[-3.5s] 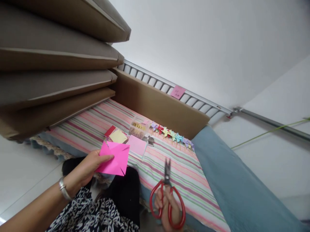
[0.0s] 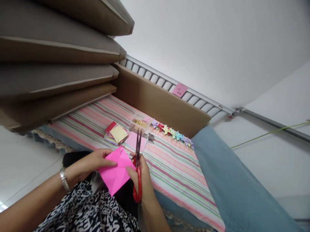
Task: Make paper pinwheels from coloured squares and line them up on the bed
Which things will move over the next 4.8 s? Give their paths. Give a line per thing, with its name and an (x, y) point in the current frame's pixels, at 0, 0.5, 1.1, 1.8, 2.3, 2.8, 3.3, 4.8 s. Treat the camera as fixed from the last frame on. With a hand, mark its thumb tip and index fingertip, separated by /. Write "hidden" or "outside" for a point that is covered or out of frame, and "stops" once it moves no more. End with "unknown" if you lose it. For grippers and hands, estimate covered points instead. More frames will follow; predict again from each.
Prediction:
bright pink paper square: (117, 169) (119, 161) (112, 158) (113, 160) (113, 161) (112, 160) (118, 178) (114, 155)
red-handled scissors: (138, 166) (138, 167) (132, 197) (131, 199) (132, 198) (131, 198) (146, 175) (134, 197)
left hand: (118, 163)/(120, 159) (123, 161)/(124, 158) (114, 158)/(114, 157) (116, 160)/(115, 159) (116, 160)/(115, 160) (115, 159)/(114, 158) (119, 178)/(121, 177) (115, 156)/(116, 155)
right hand: (127, 168)/(130, 156) (129, 165)/(135, 157) (124, 207)/(122, 199) (123, 207)/(122, 203) (123, 204)/(121, 202) (128, 208)/(124, 201) (135, 179)/(138, 163) (126, 202)/(124, 197)

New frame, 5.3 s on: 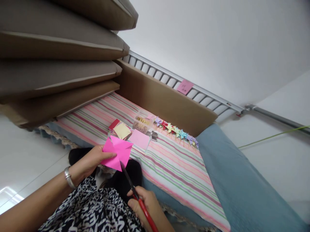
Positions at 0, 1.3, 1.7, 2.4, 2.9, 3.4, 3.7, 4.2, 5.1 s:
bright pink paper square: (117, 153) (118, 155) (113, 152) (123, 165) (118, 156) (117, 156) stops
red-handled scissors: (137, 195) (136, 195) (144, 196) (142, 163) (137, 170) (139, 197) (140, 199) (138, 196) (138, 196)
right hand: (130, 202)/(127, 198) (127, 199)/(127, 198) (140, 200)/(136, 189) (132, 164)/(135, 153) (128, 169)/(131, 157) (131, 203)/(128, 195) (132, 206)/(129, 199) (130, 203)/(128, 195) (129, 202)/(128, 195)

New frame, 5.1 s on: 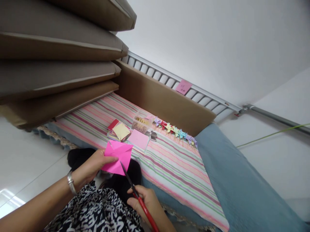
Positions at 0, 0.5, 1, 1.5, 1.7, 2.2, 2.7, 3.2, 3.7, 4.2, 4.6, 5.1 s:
bright pink paper square: (118, 158) (114, 156) (119, 178) (122, 160) (117, 159) (116, 158) (117, 160) (118, 160) (117, 160) (113, 155) (116, 155) (122, 150)
red-handled scissors: (137, 196) (140, 197) (138, 171) (141, 164) (138, 165) (139, 196) (140, 197) (140, 197) (140, 197) (161, 183) (175, 165) (174, 162)
left hand: (121, 158)/(121, 157) (117, 157)/(117, 157) (121, 179)/(120, 179) (124, 160)/(127, 156) (121, 157)/(122, 153) (118, 157)/(119, 154) (120, 159)/(121, 156) (120, 159)/(120, 157) (121, 159)/(119, 158) (116, 153)/(116, 151) (118, 152)/(118, 153) (121, 148)/(123, 148)
right hand: (128, 201)/(127, 194) (140, 207)/(132, 193) (132, 176)/(131, 161) (132, 162)/(136, 154) (130, 164)/(133, 156) (131, 201)/(128, 196) (132, 202)/(130, 201) (132, 202)/(128, 200) (132, 202)/(129, 202) (162, 186)/(156, 176) (171, 163)/(173, 162) (145, 154)/(139, 156)

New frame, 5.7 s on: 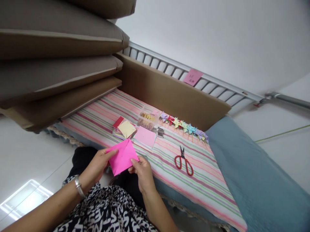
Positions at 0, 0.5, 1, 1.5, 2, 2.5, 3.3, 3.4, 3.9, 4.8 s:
bright pink paper square: (122, 157) (125, 166) (125, 162) (124, 157) (125, 159) (125, 158) (123, 158) (123, 159) (127, 167) (127, 162)
left hand: (120, 150)/(123, 152) (122, 153)/(124, 156) (127, 157)/(126, 156) (125, 154)/(124, 155) (127, 160)/(127, 157) (129, 158)/(128, 160) (128, 162)/(127, 160) (127, 161)/(126, 160) (130, 167)/(131, 162) (129, 164)/(129, 160)
right hand: (131, 158)/(130, 158) (136, 161)/(137, 162) (134, 157)/(130, 150) (128, 172)/(120, 167) (126, 173)/(122, 174) (130, 163)/(128, 165) (128, 163)/(126, 165) (130, 163)/(129, 161) (129, 167)/(131, 147) (129, 161)/(136, 145)

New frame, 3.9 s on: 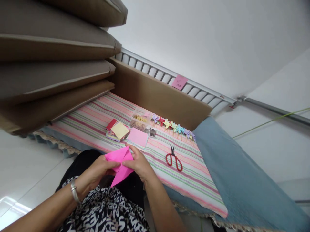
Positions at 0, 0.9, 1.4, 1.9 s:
bright pink paper square: (121, 164) (121, 159) (117, 158) (121, 159)
left hand: (124, 163)/(125, 159) (123, 160)/(123, 157) (120, 157)/(120, 157) (122, 160)/(122, 160)
right hand: (123, 163)/(124, 145) (123, 159)/(129, 144) (127, 169)/(124, 160) (125, 171)/(122, 171)

